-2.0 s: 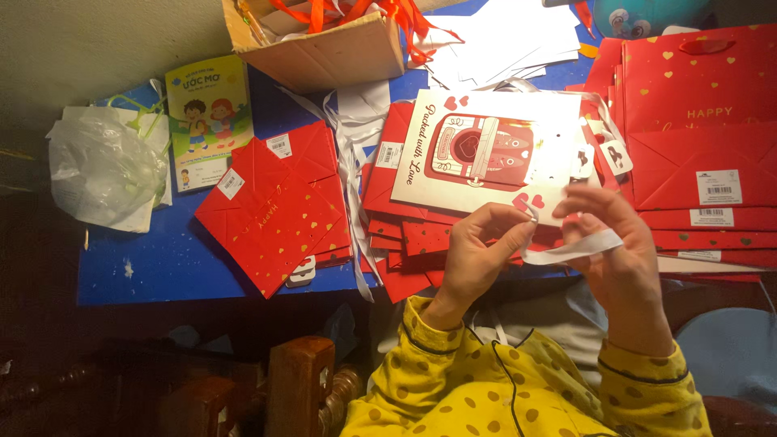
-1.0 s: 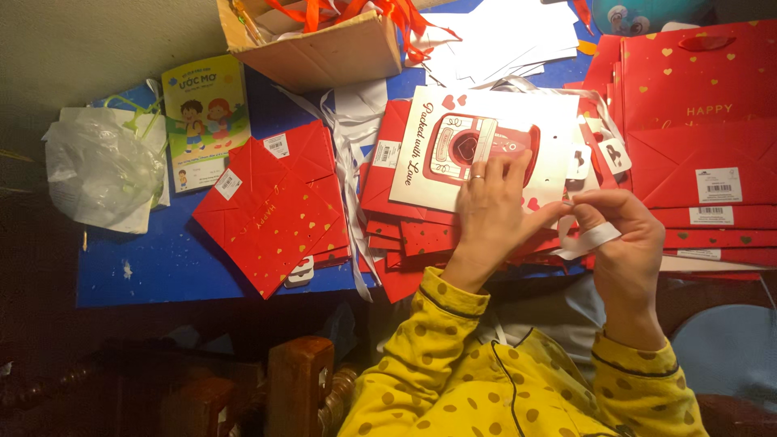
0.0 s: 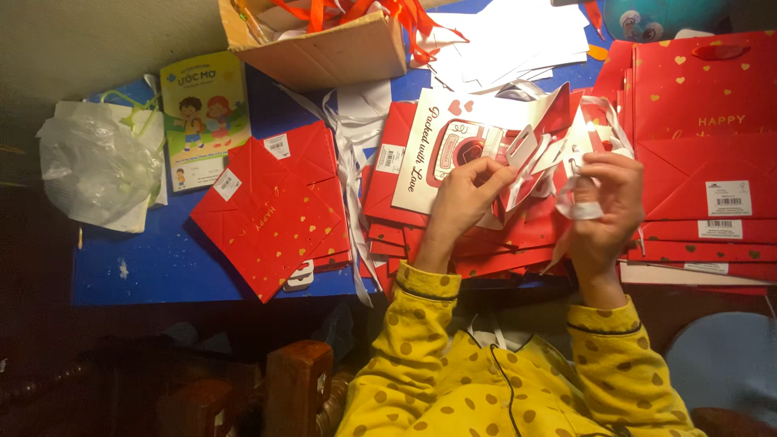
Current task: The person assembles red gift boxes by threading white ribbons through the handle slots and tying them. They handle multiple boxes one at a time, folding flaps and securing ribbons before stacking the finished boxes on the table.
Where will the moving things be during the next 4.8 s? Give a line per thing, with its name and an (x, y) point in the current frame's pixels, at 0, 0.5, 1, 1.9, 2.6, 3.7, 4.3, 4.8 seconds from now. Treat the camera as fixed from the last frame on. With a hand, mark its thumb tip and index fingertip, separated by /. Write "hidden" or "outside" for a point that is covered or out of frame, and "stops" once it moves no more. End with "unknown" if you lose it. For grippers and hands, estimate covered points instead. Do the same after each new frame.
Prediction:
white satin ribbon: (582, 209) (558, 214) (548, 193) (534, 192) (524, 196) (545, 204) (549, 205) (573, 211)
left hand: (514, 172)/(509, 179) (505, 157)/(503, 174) (512, 178)/(503, 182) (516, 187)/(499, 188) (510, 193)/(494, 192) (514, 188)/(514, 184) (493, 173)/(495, 173) (530, 190)/(518, 192)
right hand: (571, 175)/(580, 168) (556, 179)/(557, 172) (531, 175)/(530, 171) (528, 186)/(527, 185) (520, 191)/(521, 191) (526, 196)/(531, 194) (526, 193)/(527, 189) (547, 197)/(543, 192)

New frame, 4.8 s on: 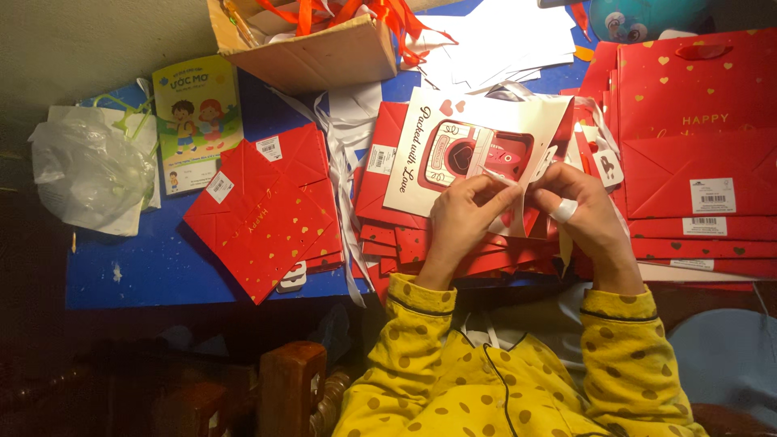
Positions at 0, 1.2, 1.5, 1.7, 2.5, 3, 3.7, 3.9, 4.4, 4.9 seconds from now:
white satin ribbon: (562, 210) (509, 182) (493, 179) (475, 183) (498, 176) (487, 186) (464, 188) (464, 184) (455, 178) (452, 202)
left hand: (519, 189)/(509, 191) (471, 169)/(474, 170) (458, 172)/(462, 171) (442, 175)/(449, 174) (523, 204)/(510, 191) (503, 190)/(489, 183) (499, 190)/(498, 192) (500, 191)/(496, 193) (487, 185)/(490, 189) (486, 188)/(495, 191)
right hand: (537, 196)/(534, 192) (545, 190)/(537, 192) (533, 192)/(529, 183) (520, 197)/(516, 190) (522, 202)/(519, 190) (534, 205)/(531, 190) (534, 208)/(525, 195) (531, 209)/(523, 196) (533, 209)/(527, 195) (535, 203)/(526, 194)

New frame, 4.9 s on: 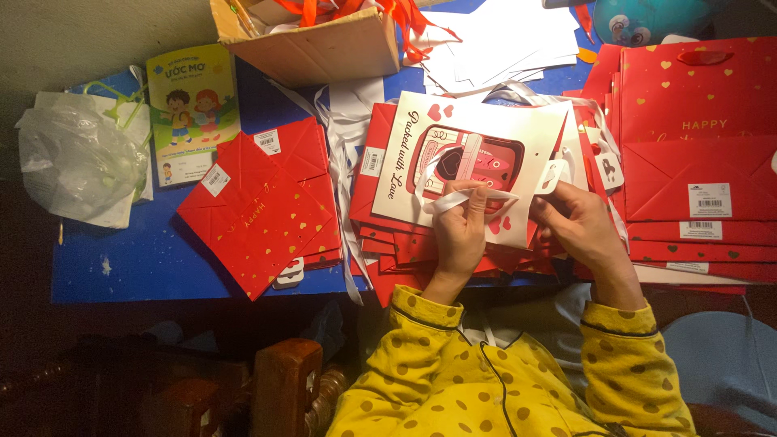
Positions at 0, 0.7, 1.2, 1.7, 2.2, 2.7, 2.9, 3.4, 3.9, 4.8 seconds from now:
white satin ribbon: (454, 199) (449, 197) (407, 200) (434, 224) (503, 215) (521, 204) (521, 203) (523, 199) (521, 208) (504, 218)
left hand: (489, 186)/(497, 189) (476, 187)/(485, 183) (328, 194)/(338, 174) (349, 190)/(354, 173) (500, 199)/(500, 183) (526, 171)/(524, 164) (524, 168)/(521, 163) (526, 169)/(517, 173) (533, 166)/(527, 163) (523, 170)/(523, 160)
right hand: (535, 202)/(527, 193) (537, 196)/(532, 191) (539, 196)/(535, 193) (541, 194)/(537, 192) (536, 194)/(547, 157) (535, 199)/(546, 155) (534, 200)/(548, 155) (534, 201)/(543, 158) (543, 203)/(548, 160) (542, 174)/(534, 158)

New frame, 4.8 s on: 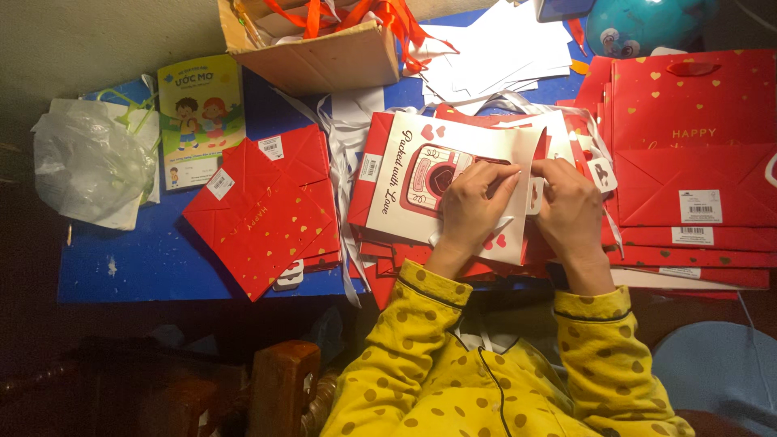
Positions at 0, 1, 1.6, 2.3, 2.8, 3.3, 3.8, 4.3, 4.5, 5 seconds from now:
white satin ribbon: (499, 223) (488, 200) (483, 195) (481, 191) (489, 192) (481, 189) (483, 188) (482, 190) (482, 187) (486, 193)
left hand: (516, 177)/(517, 167) (490, 180)/(485, 181) (486, 181)/(483, 181) (483, 181)/(482, 178) (481, 188)/(483, 182) (465, 187)/(470, 177) (477, 192)/(476, 172) (461, 189)/(470, 168) (469, 184)/(470, 169) (510, 212)/(494, 173)
right hand: (535, 182)/(528, 166) (540, 184)/(536, 159) (539, 177)/(543, 154) (540, 183)/(542, 157) (558, 167)/(560, 158) (532, 179)/(538, 161) (539, 185)/(537, 167) (538, 176)/(544, 169) (549, 170)/(550, 165) (537, 184)/(539, 169)

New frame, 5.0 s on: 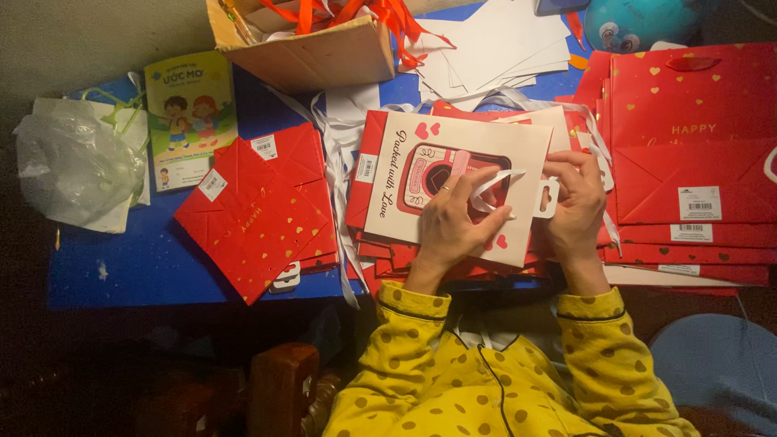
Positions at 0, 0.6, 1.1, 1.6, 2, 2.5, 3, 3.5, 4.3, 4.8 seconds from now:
cream "Packed with Love" gift bag: (456, 187) (457, 187) (457, 188) (457, 188) (457, 188) (455, 187) (455, 188) (448, 184) (457, 182) (438, 185)
white satin ribbon: (484, 191) (486, 192) (492, 190) (505, 190) (506, 189) (509, 191) (514, 194) (538, 177) (513, 193) (518, 177)
left hand: (509, 210)/(493, 171) (491, 207)/(492, 169) (489, 203)/(491, 171) (494, 203)/(497, 188) (500, 207)/(499, 191) (503, 207)/(500, 191) (509, 209)/(503, 189) (513, 208)/(491, 183) (513, 233)/(500, 238) (490, 215)/(477, 217)
right hand: (536, 181)/(537, 166) (535, 177)/(538, 159) (542, 174)/(547, 158) (550, 167)/(551, 167) (536, 186)/(541, 171) (531, 187)/(537, 166) (534, 182)/(540, 169) (590, 164)/(580, 155) (495, 213)/(493, 215) (518, 227)/(502, 223)

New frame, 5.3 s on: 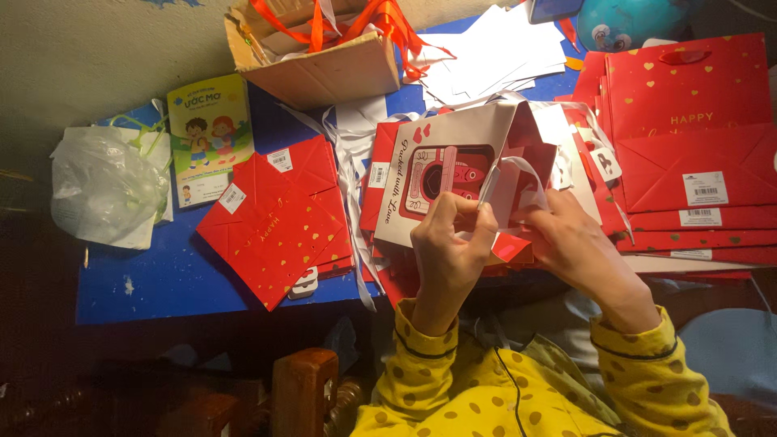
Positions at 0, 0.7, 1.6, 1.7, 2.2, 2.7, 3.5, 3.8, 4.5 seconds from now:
cream "Packed with Love" gift bag: (452, 182) (448, 185) (455, 180) (455, 177) (456, 183) (454, 185) (437, 178) stops
white satin ribbon: (516, 174) (518, 164) (510, 173) (510, 172) (518, 178) (516, 173) (489, 183) stops
small red gift bag with gold hearts: (268, 229) (268, 229) (268, 229) (268, 229) (268, 229) (268, 229) (268, 229) (258, 216) (273, 211)
left hand: (487, 205)/(476, 211) (506, 201)/(495, 204) (504, 209)/(492, 210) (504, 206)/(493, 209) (523, 211)/(506, 204) (516, 224)/(516, 189) (345, 214)/(319, 197) (335, 233)/(289, 221) (336, 232)/(317, 221)
right hand: (531, 236)/(519, 217) (532, 201)/(540, 162) (515, 212)/(510, 218) (524, 211)/(518, 208) (529, 212)/(524, 198) (515, 216)/(516, 183) (395, 248)/(378, 220) (375, 259)/(356, 234) (371, 273)/(352, 254)

